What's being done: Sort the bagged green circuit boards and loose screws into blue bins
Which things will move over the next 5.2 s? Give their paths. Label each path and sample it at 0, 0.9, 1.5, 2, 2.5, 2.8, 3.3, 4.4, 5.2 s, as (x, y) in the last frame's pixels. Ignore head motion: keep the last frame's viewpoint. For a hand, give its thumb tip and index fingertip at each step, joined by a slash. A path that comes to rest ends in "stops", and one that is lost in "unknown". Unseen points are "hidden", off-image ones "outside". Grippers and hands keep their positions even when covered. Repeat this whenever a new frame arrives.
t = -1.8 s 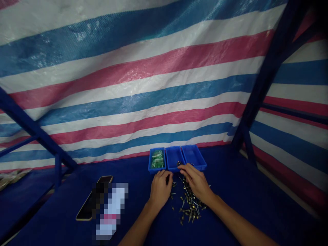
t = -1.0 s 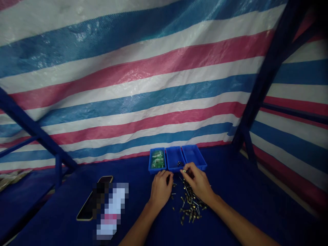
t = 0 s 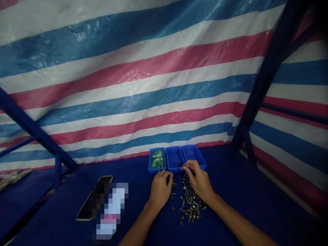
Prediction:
right hand: (186, 168)/(184, 164) (183, 170)/(177, 163) (182, 172)/(176, 165) (176, 184)/(174, 178) (179, 184)/(180, 184) (179, 184)/(180, 180) (179, 183)/(181, 182) (179, 178)/(175, 175) (181, 174)/(179, 173)

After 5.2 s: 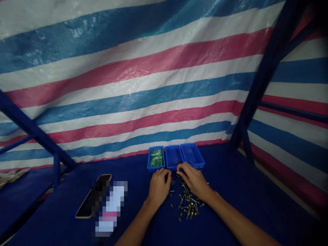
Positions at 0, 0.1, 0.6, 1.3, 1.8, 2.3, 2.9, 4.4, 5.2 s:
small metal screw: (178, 172) (178, 171) (179, 166) (180, 165) (181, 167) (182, 167) (179, 164) (183, 161) (180, 163)
right hand: (179, 172)/(177, 171) (179, 172)/(178, 171) (182, 169)/(175, 164) (182, 168)/(178, 166) (182, 168)/(180, 169) (183, 167)/(182, 169) (183, 166)/(177, 161) (185, 164)/(181, 158) (185, 166)/(179, 165)

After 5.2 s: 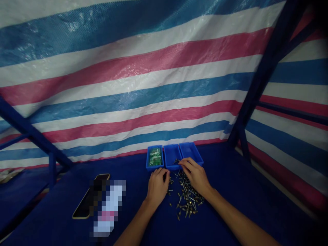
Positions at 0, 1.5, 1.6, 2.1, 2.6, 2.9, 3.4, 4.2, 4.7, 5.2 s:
right hand: (184, 166)/(178, 164) (179, 169)/(177, 168) (180, 168)/(178, 165) (183, 166)/(181, 164) (183, 166)/(182, 164) (183, 166)/(184, 165) (181, 167)/(184, 167) (182, 167)/(185, 168) (182, 167)/(184, 168) (183, 166)/(180, 164)

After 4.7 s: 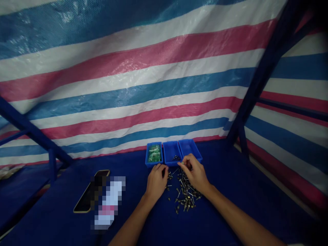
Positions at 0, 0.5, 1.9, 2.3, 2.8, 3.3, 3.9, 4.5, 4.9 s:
small metal screw: (182, 163) (179, 160) (179, 161) (179, 160) (177, 159) hidden hidden hidden hidden
small metal screw: hidden hidden hidden hidden hidden hidden hidden (178, 165) (185, 156)
left hand: (166, 168)/(169, 170) (166, 168)/(169, 170) (166, 168)/(170, 170) (166, 168)/(169, 170) (167, 168)/(169, 171) (166, 168)/(169, 170) (167, 168)/(169, 171) (176, 177)/(176, 173) (174, 176)/(175, 173)
right hand: (181, 163)/(183, 164) (182, 162)/(179, 160) (181, 162)/(180, 160) (181, 162)/(178, 161) (181, 162)/(176, 159) (179, 169)/(179, 170) (179, 171)/(179, 170) (179, 166)/(178, 167) (185, 158)/(185, 160)

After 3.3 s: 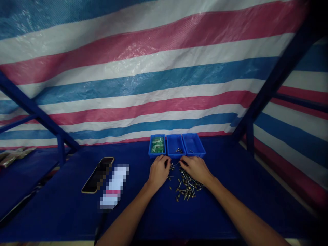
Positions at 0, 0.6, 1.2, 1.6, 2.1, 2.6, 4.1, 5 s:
small metal screw: hidden hidden (180, 158) (189, 150) (187, 150) (187, 151) (189, 149) (184, 153)
left hand: (169, 160)/(171, 162) (169, 159)/(172, 162) (178, 169)/(178, 165) (176, 167)/(177, 165) (174, 165)/(176, 165) (175, 165)/(176, 167) (173, 161)/(176, 160) (173, 160)/(173, 164)
right hand: (181, 161)/(181, 162) (181, 163)/(181, 162) (181, 158)/(180, 160) (189, 151)/(188, 153) (188, 152)/(187, 154) (188, 153)/(186, 154) (189, 151)/(188, 151) (186, 155)/(183, 154)

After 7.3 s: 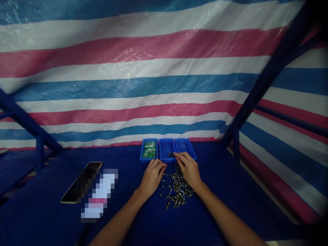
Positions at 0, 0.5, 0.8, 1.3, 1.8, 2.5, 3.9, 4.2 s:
long metal screw: (167, 167) (166, 167) (167, 166) (168, 165) (177, 156) (177, 159) (180, 156) (181, 152)
right hand: (178, 158)/(173, 153) (176, 160)/(172, 155) (170, 167)/(166, 166) (169, 164)/(168, 163) (178, 156)/(177, 153) (178, 155)/(179, 156) (183, 154)/(181, 155) (185, 154)/(180, 151)

